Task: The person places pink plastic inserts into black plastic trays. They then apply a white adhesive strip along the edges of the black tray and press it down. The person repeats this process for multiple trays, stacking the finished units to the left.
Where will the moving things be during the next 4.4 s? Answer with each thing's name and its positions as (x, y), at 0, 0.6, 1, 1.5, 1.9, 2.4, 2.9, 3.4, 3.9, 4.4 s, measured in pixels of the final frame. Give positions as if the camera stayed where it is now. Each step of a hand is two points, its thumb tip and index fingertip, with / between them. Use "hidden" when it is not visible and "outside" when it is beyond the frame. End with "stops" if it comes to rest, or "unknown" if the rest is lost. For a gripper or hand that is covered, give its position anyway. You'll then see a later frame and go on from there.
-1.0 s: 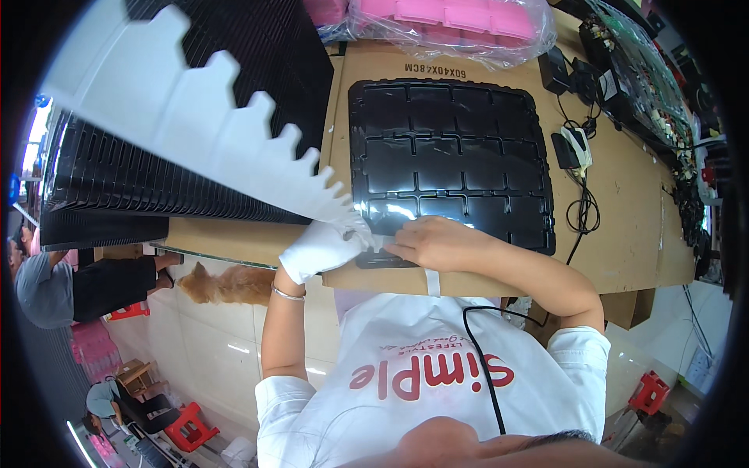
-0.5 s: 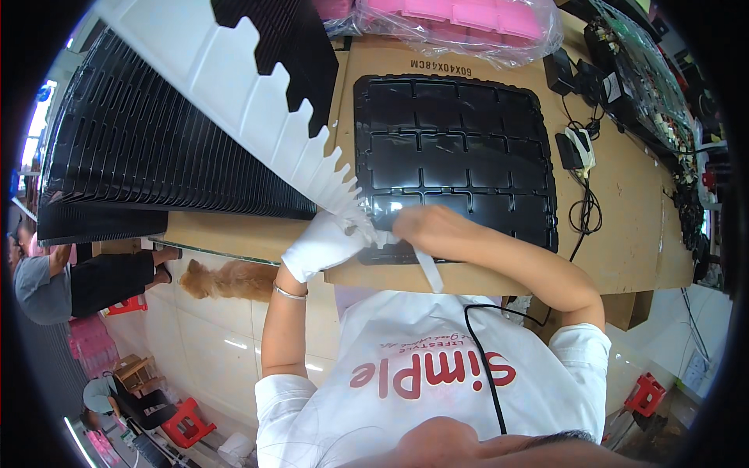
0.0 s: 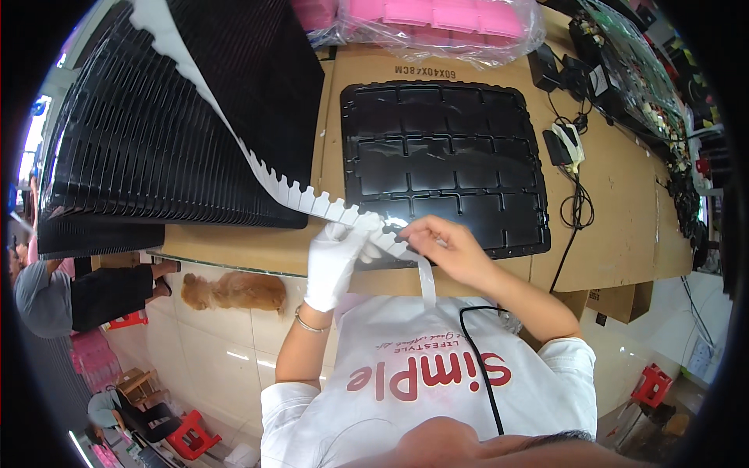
long white notched adhesive strip: (287, 194) (314, 191) (315, 165) (286, 157) (286, 159) (298, 160) (312, 161) (327, 144) (292, 183) (261, 188)
small white adhesive tab: hidden hidden (460, 102) (458, 104) (456, 105) (484, 143) (517, 194) (548, 258) stops
small white adhesive tab: hidden hidden hidden hidden hidden hidden hidden hidden (442, 248) (500, 106)
left hand: (368, 225)/(371, 220) (395, 220)/(391, 217) (384, 216)/(381, 214) (385, 218)/(381, 215) (382, 220)/(378, 214) (378, 219)/(375, 217) (382, 220)/(376, 213) (426, 224)/(425, 221) (399, 195)/(400, 204) (372, 197)/(370, 204)
right hand: (410, 243)/(406, 243) (427, 254)/(431, 249) (467, 98)/(469, 96) (461, 98)/(467, 97) (459, 103)/(463, 102) (449, 204)/(446, 196) (482, 275)/(482, 268) (439, 238)/(438, 222) (457, 236)/(460, 232) (501, 104)/(503, 101)

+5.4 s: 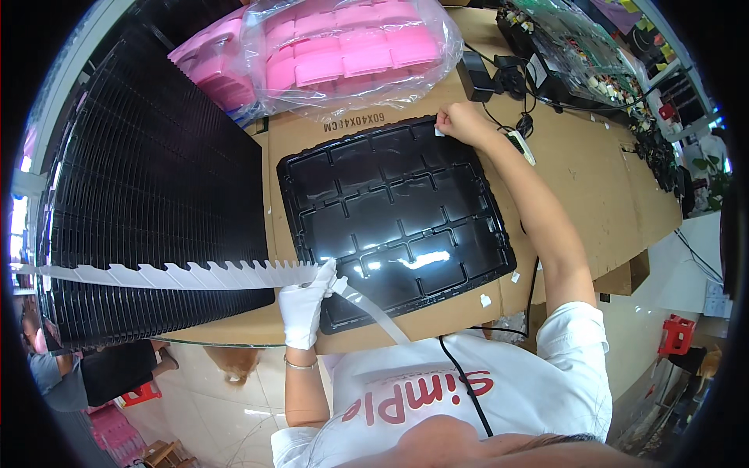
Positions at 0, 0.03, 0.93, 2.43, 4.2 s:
long white notched adhesive strip: (222, 277) (222, 277) (247, 283) (245, 284) (271, 284)
left hand: (329, 264)/(329, 270) (329, 264)/(329, 270) (354, 285)/(355, 288) (352, 295)/(347, 295) (385, 286)/(380, 282)
right hand: (438, 130)/(442, 127) (438, 133)/(442, 131) (381, 313)/(380, 308) (399, 273)/(402, 269) (442, 268)/(446, 263)

